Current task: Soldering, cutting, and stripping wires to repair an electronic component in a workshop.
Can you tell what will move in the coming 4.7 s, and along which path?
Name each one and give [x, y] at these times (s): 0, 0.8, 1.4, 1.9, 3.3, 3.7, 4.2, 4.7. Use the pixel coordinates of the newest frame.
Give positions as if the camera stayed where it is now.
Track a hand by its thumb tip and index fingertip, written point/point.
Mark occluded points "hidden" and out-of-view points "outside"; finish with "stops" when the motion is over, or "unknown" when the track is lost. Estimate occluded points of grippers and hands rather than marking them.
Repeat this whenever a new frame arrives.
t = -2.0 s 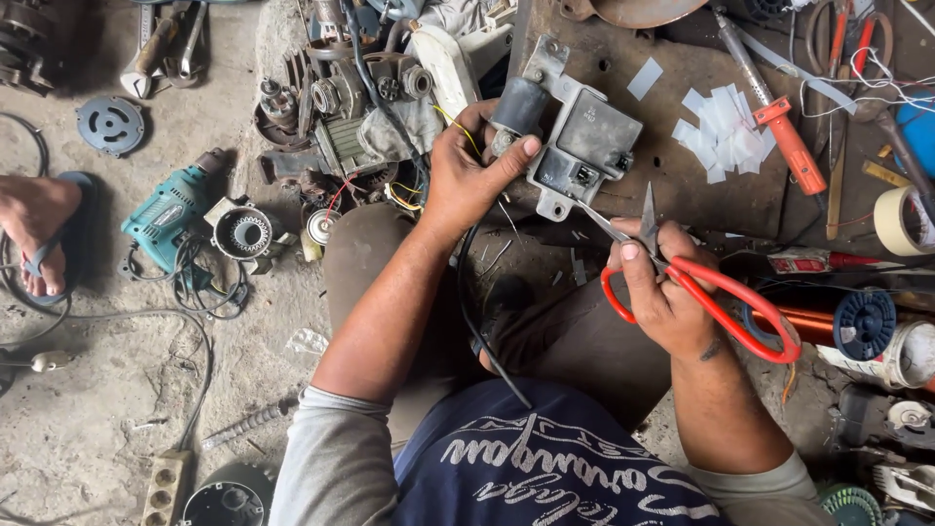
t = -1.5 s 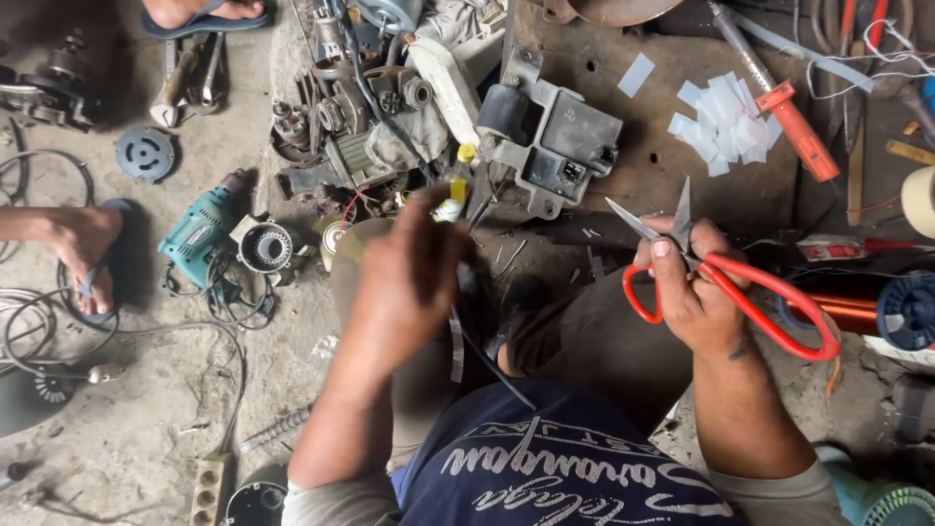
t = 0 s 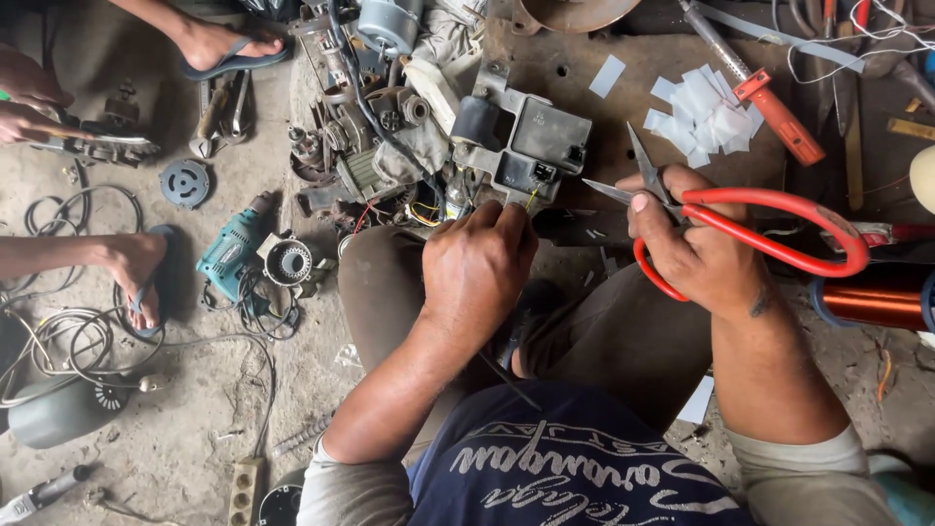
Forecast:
red-handled scissors: [694, 219] [703, 235] [703, 301] [694, 288] [606, 319] [609, 328] stops
thin yellow wire: [532, 200] [530, 198] [513, 260] [531, 278] [556, 277] [554, 289] stops
left hand: [526, 226]/[513, 230] [519, 224]/[514, 216] [499, 283]/[498, 280] [521, 307]/[524, 284] [538, 290]/[557, 267] [540, 296]/[556, 282] stops
right hand: [638, 198]/[623, 196] [649, 224]/[639, 206] [675, 306]/[660, 264] [722, 321]/[685, 276] [604, 343]/[597, 341] [602, 352]/[603, 326] [598, 353]/[603, 339] [589, 352]/[599, 329]

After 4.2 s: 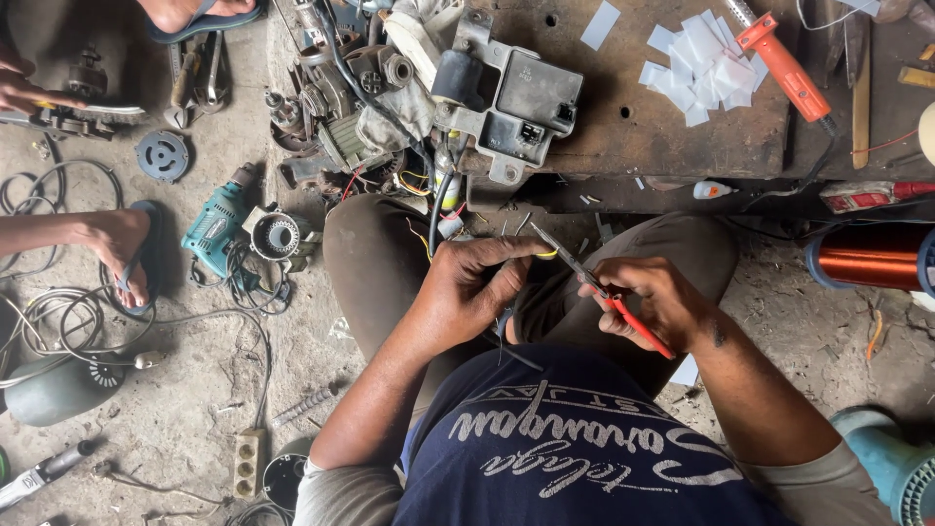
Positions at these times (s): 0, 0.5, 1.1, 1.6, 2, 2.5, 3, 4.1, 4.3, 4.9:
red-handled scissors: [603, 294] [604, 294] [612, 295] [619, 284] [642, 290] [625, 286] [599, 313] [621, 296] [902, 176] outside
thin yellow wire: [544, 256] [545, 255] [555, 255] [438, 230] [448, 248] [438, 253] [505, 371] [508, 356] [487, 340] [493, 302]
left hand: [527, 262]/[546, 247] [526, 259]/[545, 245] [534, 259]/[553, 250] [565, 264]/[562, 262] [570, 295]/[569, 289] [555, 280]/[553, 275] [530, 258]/[546, 278] [543, 254]/[556, 268] [512, 249]/[525, 250] [467, 208]/[473, 205]
right hand: [596, 319]/[603, 304] [587, 318]/[599, 294] [588, 313]/[607, 310] [594, 308]/[609, 281] [577, 290]/[588, 257] [572, 268]/[594, 246] [580, 311]/[581, 292] [620, 284]/[628, 275] [835, 179]/[886, 168] outside

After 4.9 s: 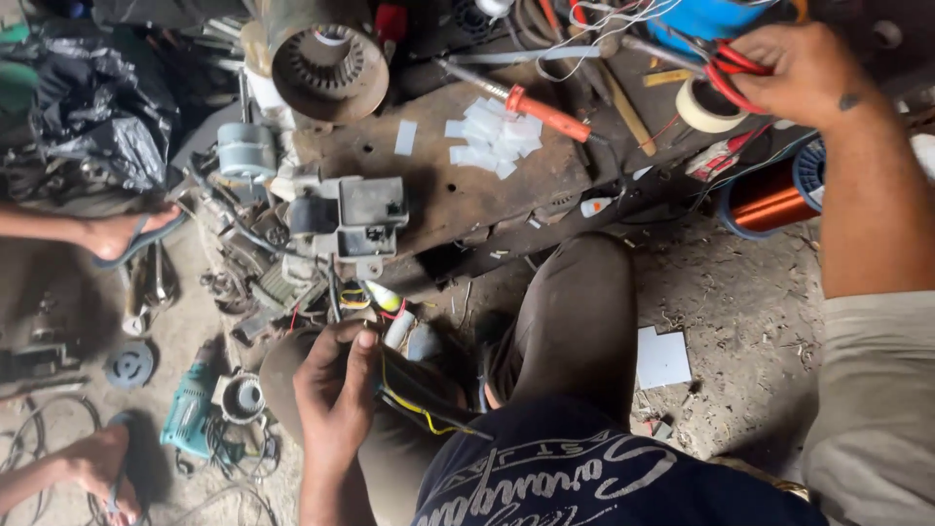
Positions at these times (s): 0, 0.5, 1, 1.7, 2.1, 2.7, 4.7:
red-handled scissors: [719, 61] [624, 40] [592, 73] stops
thin yellow wire: [413, 408] [415, 356] [445, 402] [378, 300] [354, 268] stops
orange-handled soldering iron: [519, 99] [519, 99] [519, 99] [519, 99] [519, 99] [519, 99] [698, 195]
left hand: [370, 338]/[378, 331] [319, 355]/[327, 348] [424, 374]/[431, 369] [234, 253]/[181, 227] [345, 317]/[320, 292] [375, 342]/[343, 303] [361, 324]/[350, 330]
right hand: [738, 89]/[739, 54] [633, 45]/[636, 17] [452, 350]/[427, 350] [458, 279]/[452, 282] [417, 278]/[419, 283] [439, 324]/[422, 300] [777, 193]/[738, 163]

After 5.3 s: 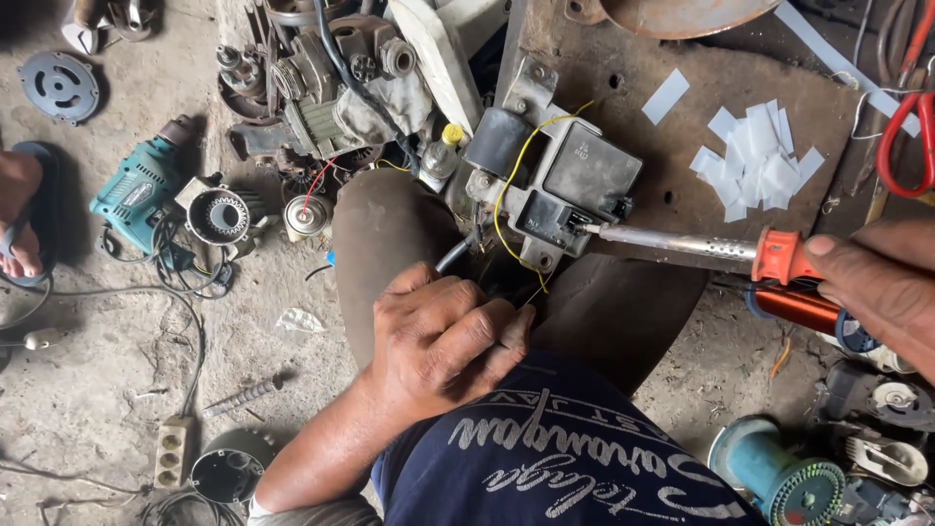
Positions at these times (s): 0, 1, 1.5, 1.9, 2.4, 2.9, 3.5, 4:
orange-handled soldering iron: [777, 256] [778, 272] [771, 280] [764, 279] [762, 280] [763, 280] [763, 280] [792, 286]
left hand: [524, 304]/[509, 318] [533, 307]/[515, 317] [538, 308]/[519, 310] [539, 303]/[522, 308] [541, 302]/[525, 306] [550, 302]/[537, 306] [554, 302]/[535, 306] [515, 293]/[538, 259]
right hand: [823, 283]/[811, 278] [830, 325]/[821, 278] [828, 340]/[808, 283] [825, 338]/[804, 279] [824, 340]/[798, 280] [825, 335]/[804, 279] [826, 336]/[804, 279] [847, 307]/[838, 293]

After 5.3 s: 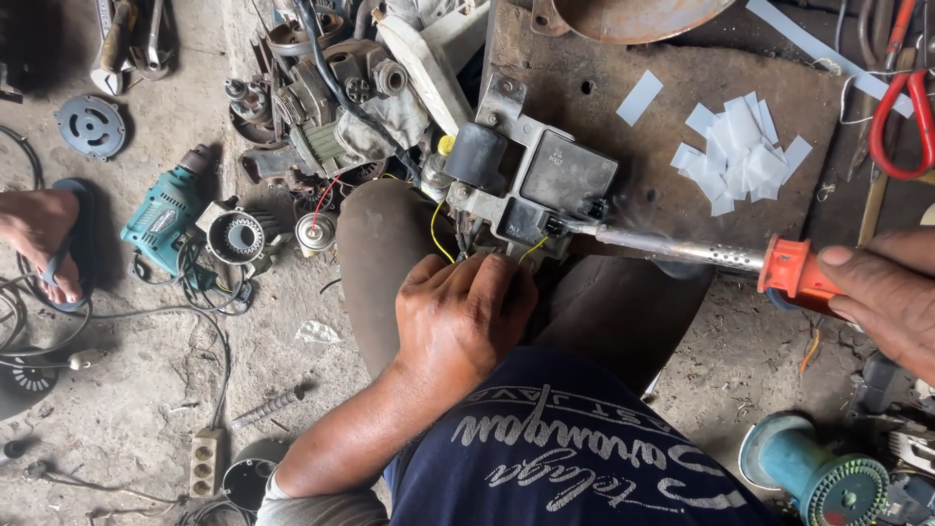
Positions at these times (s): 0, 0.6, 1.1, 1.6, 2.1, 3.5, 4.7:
thin yellow wire: [441, 245] [437, 246] [436, 245] [435, 242] [437, 238] [427, 236] [419, 233]
orange-handled soldering iron: [785, 267] [747, 265] [737, 263] [732, 261] [733, 259] [719, 242] [721, 247]
left hand: [514, 269]/[506, 282] [524, 270]/[504, 281] [524, 266]/[505, 287] [528, 263]/[511, 283] [525, 270]/[514, 269] [530, 265]/[522, 249] [528, 259]/[520, 260]
right hand: [837, 293]/[832, 258] [815, 319]/[783, 263] [802, 307]/[776, 266] [802, 306]/[774, 274] [797, 312]/[776, 275] [819, 275]/[754, 254] [806, 273]/[756, 252]

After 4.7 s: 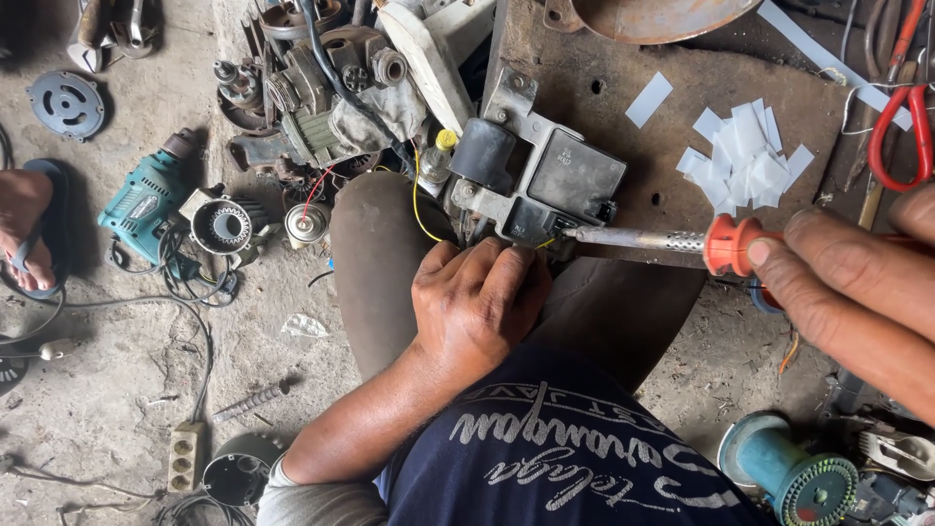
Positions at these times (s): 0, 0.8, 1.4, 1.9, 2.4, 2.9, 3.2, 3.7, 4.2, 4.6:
thin yellow wire: [421, 224] [438, 212] [436, 211] [434, 209] stops
orange-handled soldering iron: [730, 245] [744, 249] [750, 250] [745, 250] [742, 250] [742, 251] [737, 253] stops
right hand: [815, 274]/[767, 251] [831, 292]/[790, 266] [824, 294]/[795, 267] [828, 300]/[789, 273] [828, 299]/[788, 272] [824, 301]/[785, 274] [823, 291]/[778, 269] [825, 293]/[774, 274] [826, 297]/[776, 276] [826, 301]/[779, 276]

